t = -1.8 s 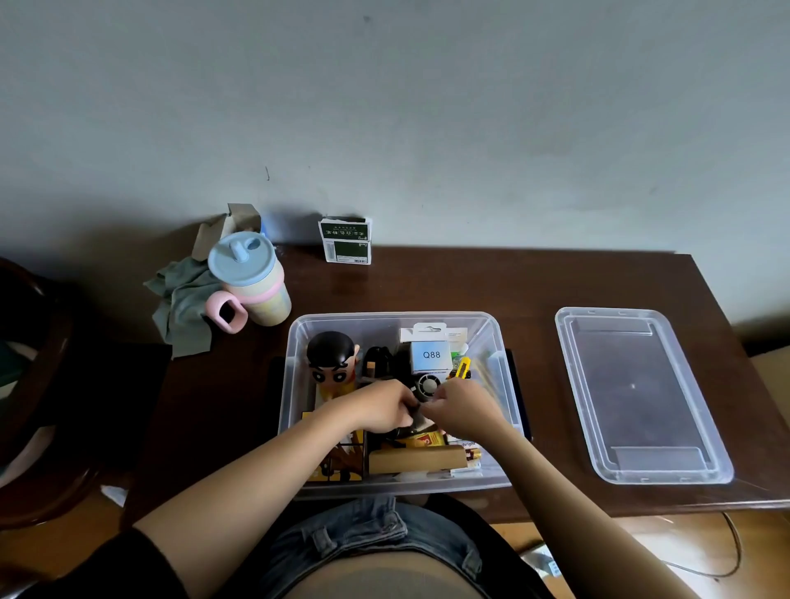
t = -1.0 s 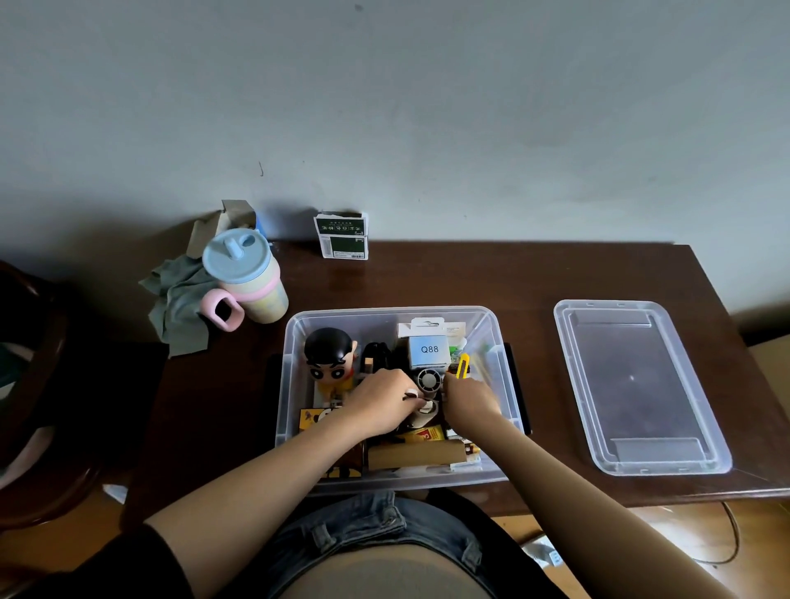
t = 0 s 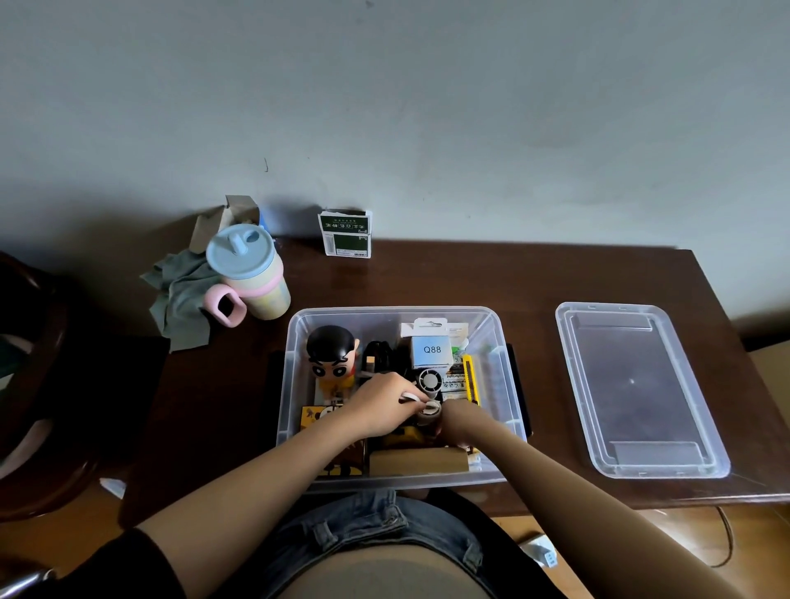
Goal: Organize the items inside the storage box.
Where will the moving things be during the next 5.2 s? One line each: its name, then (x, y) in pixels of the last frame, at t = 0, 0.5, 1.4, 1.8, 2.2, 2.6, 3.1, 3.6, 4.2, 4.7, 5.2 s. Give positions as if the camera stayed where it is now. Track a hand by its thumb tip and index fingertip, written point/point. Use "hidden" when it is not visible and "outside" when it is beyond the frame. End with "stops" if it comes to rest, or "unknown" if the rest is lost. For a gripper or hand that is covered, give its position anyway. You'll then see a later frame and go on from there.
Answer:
yellow tape measure: hidden (413, 434) (413, 434) (419, 433) (406, 422) (344, 359) (315, 356) (331, 362) (334, 356) (315, 349) (317, 348)
coiled white cable with charger: (427, 410) (431, 411) (422, 407) (417, 403) (425, 405) (424, 412) (425, 402) (424, 407) (423, 414) (387, 416) (432, 417)
yellow glue bottle with red cap: (445, 413) (464, 390) (446, 393) stops
left hand: (423, 398)/(429, 394) (429, 405)/(429, 402) (406, 426)/(411, 418) (407, 426)/(403, 419) (400, 411)/(408, 394) (340, 341)/(349, 338) (315, 334)/(328, 327) (339, 338)/(351, 336) (341, 332)/(350, 330) (327, 328)/(337, 327) (328, 330)/(341, 327)
right hand: (440, 431)/(447, 433) (480, 402)/(474, 398) (432, 414)/(461, 432) (418, 409)/(458, 424) (434, 414)/(465, 416) (412, 386)/(421, 391) (423, 403)/(430, 393) (433, 407)/(446, 397) (410, 380)/(412, 365) (389, 417)/(380, 411) (451, 394)/(435, 402)

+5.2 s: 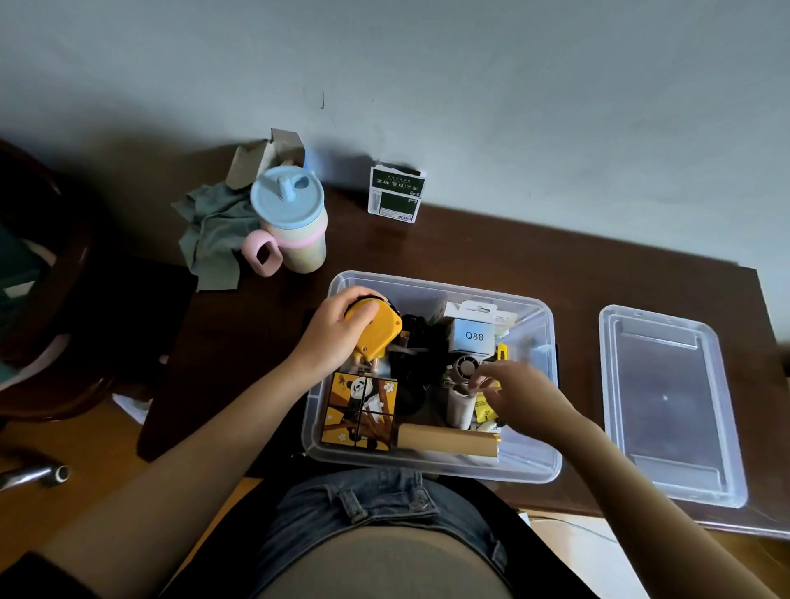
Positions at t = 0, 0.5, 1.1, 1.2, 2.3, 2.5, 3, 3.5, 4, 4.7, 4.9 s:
yellow tape measure: (377, 327) (395, 347) (400, 361) (400, 361) (381, 337) (382, 337) (381, 338) (367, 370) (371, 371) (369, 381) (370, 379)
coiled white cable with charger: (460, 403) (465, 405) (469, 400) (468, 401) (475, 398) stops
wooden photo frame: (447, 441) (447, 441) (447, 441) (447, 441) (447, 441) (447, 441) (447, 441) (447, 441) (447, 441) (432, 445) (421, 442)
small clear plastic container: hidden hidden hidden hidden hidden hidden hidden (417, 361) (411, 331) (408, 338) (409, 338)
small black round object: (411, 396) (411, 396) (411, 396) (411, 396) hidden hidden hidden (442, 348) (454, 373) hidden hidden
left hand: (376, 302)/(388, 299) (397, 318)/(408, 319) (405, 329)/(415, 336) (405, 330)/(415, 335) (378, 307)/(392, 307) (380, 305)/(394, 307) (380, 305)/(394, 306) (401, 331)/(393, 352) (406, 328)/(408, 337) (407, 339)/(409, 323) (408, 337)/(410, 319)
right hand: (488, 386)/(469, 391) (504, 395)/(483, 397) (514, 394)/(490, 399) (507, 393)/(488, 397) (419, 386)/(413, 382) (420, 391)/(413, 387) (414, 395)/(404, 370) (422, 366)/(426, 343) (440, 401)/(437, 390) (407, 407)/(411, 395) (416, 394)/(424, 370)

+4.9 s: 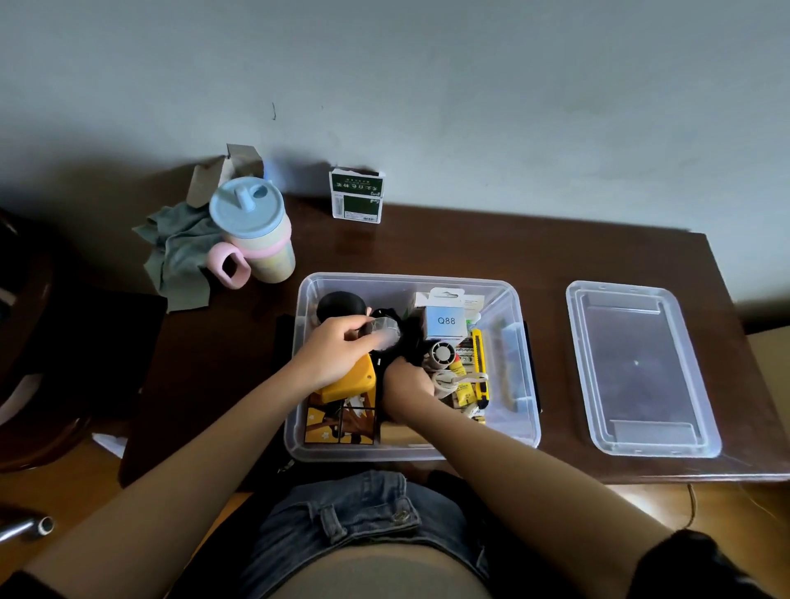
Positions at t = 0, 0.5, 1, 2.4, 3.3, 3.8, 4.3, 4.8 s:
yellow tape measure: (348, 377) (349, 378) (361, 388) (346, 417) (337, 422) (339, 421) (380, 377) (438, 394)
wooden photo frame: (407, 433) (411, 435) (425, 410) (429, 428) stops
small clear plastic container: (383, 332) (384, 333) (404, 346) hidden hidden hidden hidden hidden
left hand: (380, 331)/(382, 314) (380, 334)/(383, 324) (409, 353)/(409, 337) (398, 414)/(392, 416) (392, 413)/(391, 417) (394, 414)/(394, 418) (407, 338)/(408, 357) (445, 396)/(446, 370)
right hand: (397, 388)/(403, 363) (416, 388)/(405, 386) (420, 346)/(414, 365) (411, 386)/(405, 354) (416, 391)/(414, 393) (419, 403)/(419, 406) (426, 411)/(431, 415) (462, 412)/(457, 414)

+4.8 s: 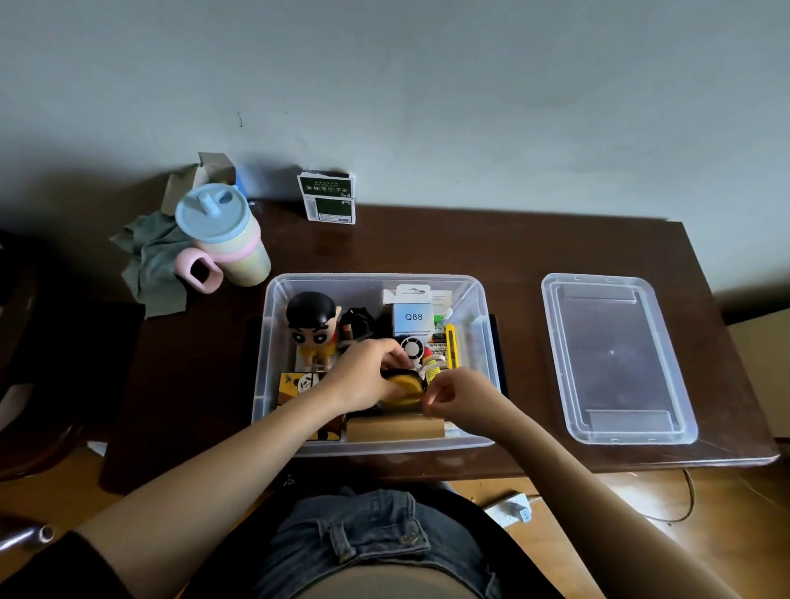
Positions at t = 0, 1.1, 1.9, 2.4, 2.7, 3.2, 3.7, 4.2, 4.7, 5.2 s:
yellow tape measure: (402, 388) (409, 404) (401, 404) stops
coiled white cable with charger: (415, 374) (415, 374) (415, 374) (405, 383) (406, 382) (420, 371) (404, 376) (404, 375) (403, 385) (403, 385)
left hand: (411, 390)/(412, 365) (387, 400)/(399, 388) (390, 396)/(396, 388) (394, 378)/(393, 354) (384, 368)/(386, 366) (413, 376)/(419, 366) (395, 382)/(393, 358) (401, 375)/(388, 369) (375, 362)/(385, 351) (407, 353)/(419, 334)
right hand: (428, 405)/(424, 407) (438, 405)/(437, 413) (444, 382)/(440, 354) (442, 388)/(438, 393) (437, 384)/(439, 390) (434, 388)/(434, 393) (436, 387)/(436, 395) stops

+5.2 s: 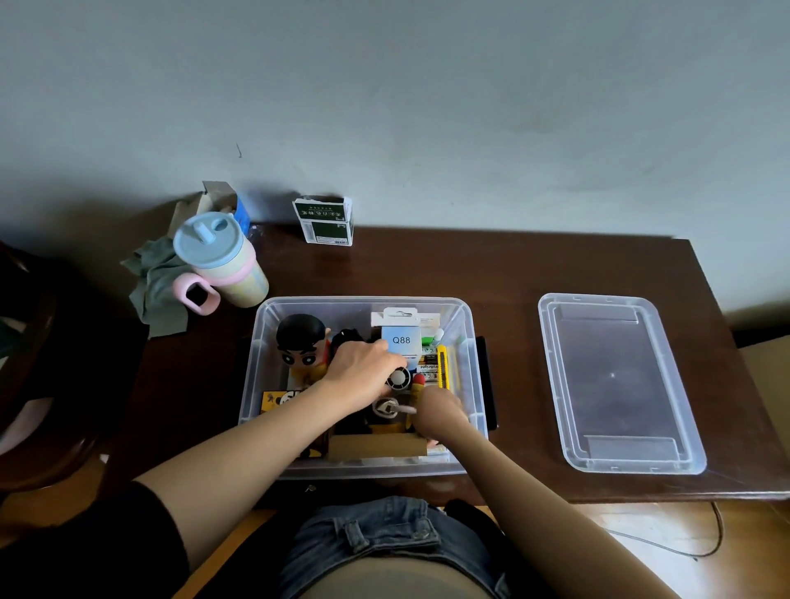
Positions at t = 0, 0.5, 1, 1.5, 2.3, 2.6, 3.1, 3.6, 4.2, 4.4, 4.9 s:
wooden photo frame: (378, 446) (378, 446) (378, 446) (378, 446) (378, 446) (382, 444) (382, 450) (382, 444) (388, 433) stops
left hand: (395, 375)/(408, 356) (381, 374)/(381, 369) (378, 372)/(391, 364) (393, 406)/(377, 394) (378, 399)/(371, 396) (399, 434)/(396, 423) (395, 455)/(397, 433) (395, 447)/(396, 426) (371, 395)/(379, 390) (286, 358)/(297, 340) (265, 349)/(263, 329)
right hand: (426, 415)/(424, 422) (420, 405)/(419, 409) (424, 410)/(416, 410) (452, 395)/(443, 400) (445, 374)/(433, 376) (440, 407)/(433, 407) (441, 398)/(433, 404) (438, 413)/(434, 413) (459, 373)/(470, 347) (464, 361)/(475, 345) (481, 369)/(486, 347)

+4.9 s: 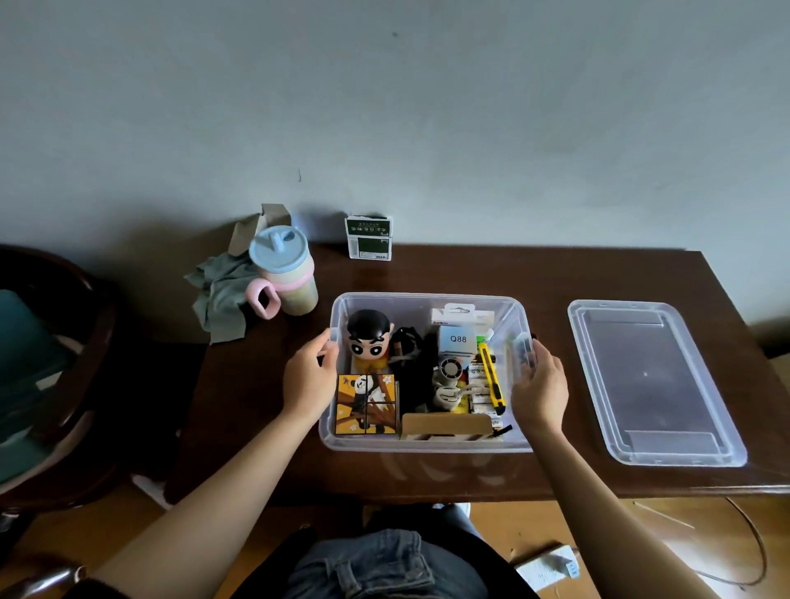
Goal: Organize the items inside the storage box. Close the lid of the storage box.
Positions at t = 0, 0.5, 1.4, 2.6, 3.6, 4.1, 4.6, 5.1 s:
clear plastic lid: (653, 379) (653, 379) (654, 382) (696, 306) (453, 331) (436, 361) stops
left hand: (333, 343)/(327, 327) (345, 331)/(338, 325) (633, 408)/(634, 403) (685, 347)/(673, 331) (365, 320)/(353, 309) (342, 341)/(332, 334) (341, 348)/(326, 332) (367, 325)/(357, 293)
right hand: (528, 362)/(530, 343) (537, 346)/(540, 338) (737, 444)/(743, 431) (783, 294)/(760, 313) (566, 316)/(560, 328) (537, 336)/(538, 330) (540, 346)/(539, 329) (495, 317)/(509, 288)

